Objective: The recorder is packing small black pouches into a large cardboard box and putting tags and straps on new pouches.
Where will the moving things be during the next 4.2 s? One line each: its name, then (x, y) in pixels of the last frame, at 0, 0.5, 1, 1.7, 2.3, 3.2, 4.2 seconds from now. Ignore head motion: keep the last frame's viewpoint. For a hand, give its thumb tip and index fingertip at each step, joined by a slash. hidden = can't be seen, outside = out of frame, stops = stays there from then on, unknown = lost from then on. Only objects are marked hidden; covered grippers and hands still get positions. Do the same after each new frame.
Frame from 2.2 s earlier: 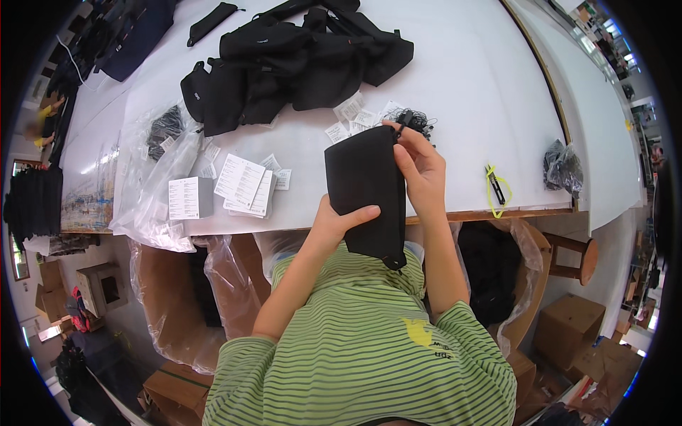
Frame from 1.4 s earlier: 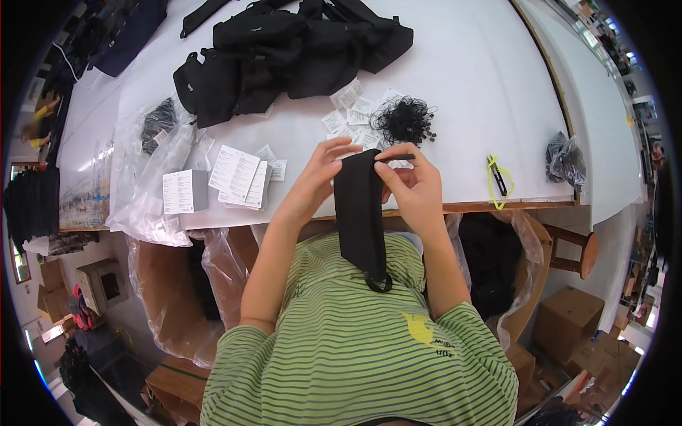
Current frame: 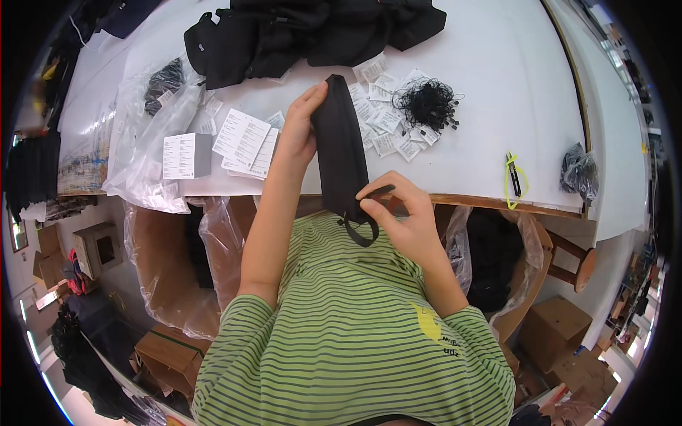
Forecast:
black zip pouch: (341, 149) (372, 166) (361, 171) (371, 161) (468, 55) (473, 58) (473, 58)
black and white hang tag: (242, 137) (242, 137) (242, 137) (242, 137) (243, 141) (237, 148) (253, 164)
left hand: (319, 85)/(333, 86) (325, 157)/(315, 133) (335, 182)/(329, 166) (318, 159)/(318, 145) (250, 157)/(224, 134) (226, 156)/(219, 142) (248, 156)/(266, 141)
right hand: (365, 206)/(363, 196) (410, 174)/(426, 143) (431, 168)/(439, 150) (413, 164)/(415, 154) (470, 84)/(488, 77) (475, 97)/(478, 97) (484, 169)/(481, 170)

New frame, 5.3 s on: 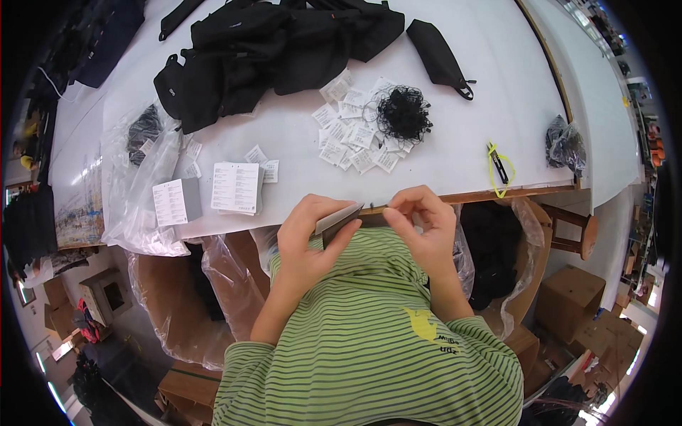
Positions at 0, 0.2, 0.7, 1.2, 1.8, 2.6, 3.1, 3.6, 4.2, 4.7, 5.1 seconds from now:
black zip pouch: (241, 94) (241, 94) (241, 94) (241, 94) (241, 94) (266, 86) (315, 144) (316, 152) (317, 159) (316, 166) (317, 166)
black and white hang tag: (338, 220) (338, 232) (344, 231) (333, 261) (348, 200) (344, 210) hidden hidden hidden (360, 218) (353, 222)
black tag string: (377, 207) (370, 216) (365, 215) (343, 237) (343, 204) (356, 217) hidden hidden hidden (353, 209) (353, 212)
left hand: (353, 221)/(348, 203) (350, 227)/(347, 212) (342, 229)/(350, 210) (323, 230)/(345, 236) (326, 185)/(326, 180) (283, 134)/(273, 128) (346, 193)/(348, 177) (333, 205)/(327, 189) (327, 213)/(322, 203) (332, 214)/(330, 207) (340, 218)/(337, 212)
right hand: (388, 211)/(395, 204) (368, 222)/(373, 213) (363, 219)/(368, 207) (351, 239)/(356, 230) (354, 219)/(357, 219) (355, 212)/(358, 211) (358, 195)/(357, 188) (351, 201)/(350, 194) (345, 210)/(346, 203) (370, 207)/(372, 195) (364, 218)/(366, 197)

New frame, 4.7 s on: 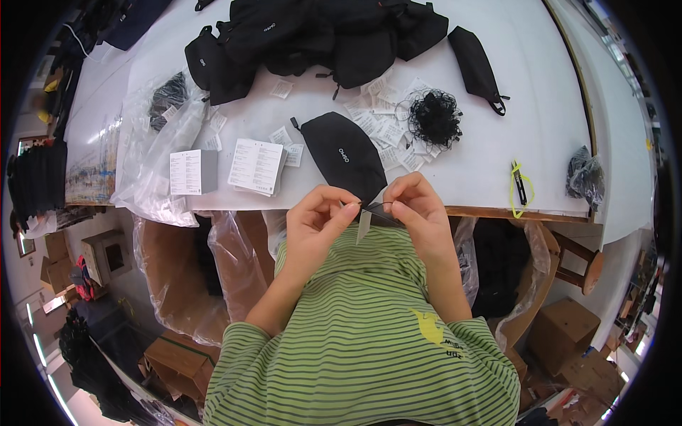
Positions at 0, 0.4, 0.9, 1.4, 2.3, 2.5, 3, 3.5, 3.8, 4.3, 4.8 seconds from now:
black zip pouch: (344, 155) (344, 155) (341, 161) (341, 161) (341, 161) (341, 161) (339, 162) (348, 162) (347, 181) (340, 202) (349, 200)
black and white hang tag: (382, 215) (374, 217) (367, 232) (364, 242) hidden hidden hidden (380, 228) (379, 235) (385, 231) (390, 228)
left hand: (353, 206)/(351, 199) (360, 212)/(358, 205) (357, 212)/(356, 206) (355, 215)/(354, 209) (367, 219)/(363, 218) (367, 221)/(361, 221) (376, 250)/(372, 246) (344, 202)/(346, 187) (334, 208)/(343, 191) (327, 218)/(335, 204) (332, 225)/(339, 212)
right hand: (392, 206)/(395, 194) (384, 215)/(389, 195) (366, 212)/(373, 202) (364, 231)/(371, 228) (380, 207)/(381, 216) (376, 211)/(379, 217) (347, 200)/(353, 173) (375, 184)/(372, 175) (386, 196)/(382, 184) (382, 215)/(375, 204) (381, 181)/(375, 172)

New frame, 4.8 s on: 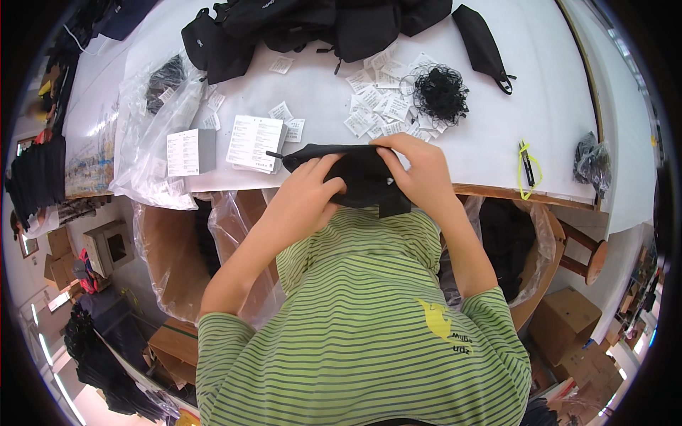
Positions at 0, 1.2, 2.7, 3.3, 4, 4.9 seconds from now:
black zip pouch: (352, 174) (352, 151) (351, 154) (361, 159) stops
black and white hang tag: (394, 204) (458, 218) hidden hidden hidden hidden
left hand: (333, 202)/(341, 188) (351, 175)/(353, 150) (354, 174)/(358, 155) (357, 176)/(356, 167) (366, 105)/(353, 92) (355, 167)/(351, 146)
right hand: (384, 155)/(378, 146) (457, 232)/(452, 212) (367, 170)/(376, 155) (387, 177)/(389, 166) stops

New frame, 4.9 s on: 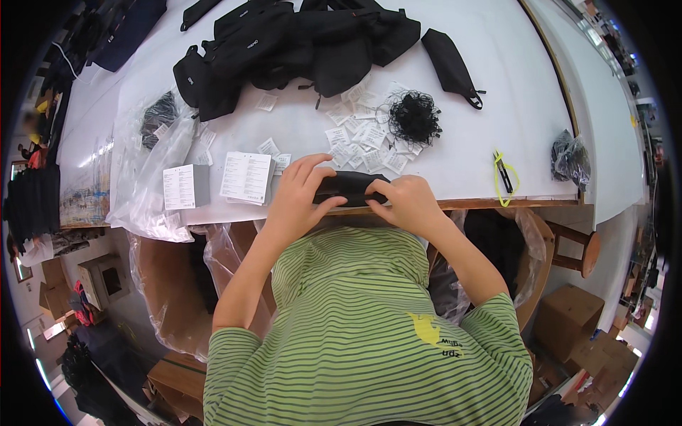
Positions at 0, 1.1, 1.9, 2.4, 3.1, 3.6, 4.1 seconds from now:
black zip pouch: (346, 189) (310, 167) (298, 170) (290, 176) (347, 198) (345, 195) (318, 181)
left hand: (340, 194)/(335, 176) (304, 173)/(303, 159) (290, 176)/(287, 161) (275, 184)/(287, 168) (345, 203)/(347, 183) (336, 191)/(348, 183) (304, 171)/(323, 169)
right hand: (373, 201)/(375, 192) (370, 179)/(368, 185) (385, 212)/(369, 186) (363, 232)/(348, 192) (368, 148)/(372, 133) (364, 156)/(371, 150) (337, 216)/(342, 206)

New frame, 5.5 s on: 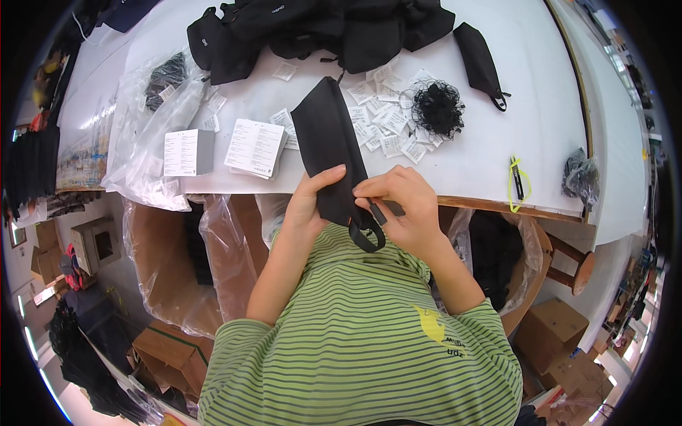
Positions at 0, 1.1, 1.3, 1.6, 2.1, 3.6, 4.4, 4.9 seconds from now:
black zip pouch: (330, 154) (346, 155) (338, 150) (320, 141) (339, 153) (360, 174) (397, 163) (490, 59)
left hand: (339, 166)/(343, 154) (352, 177)/(360, 152) (332, 159)/(350, 150) (316, 148)/(335, 147) (338, 169)/(351, 147) (318, 168)/(301, 151) (332, 178)/(324, 148) (251, 156)/(222, 136)
right hand: (368, 201)/(365, 196) (371, 161)/(377, 158) (358, 191)/(364, 185) (344, 213)/(350, 205) (356, 177)/(365, 171) (391, 189)/(395, 174) (440, 175)/(431, 165) (486, 83)/(492, 70)

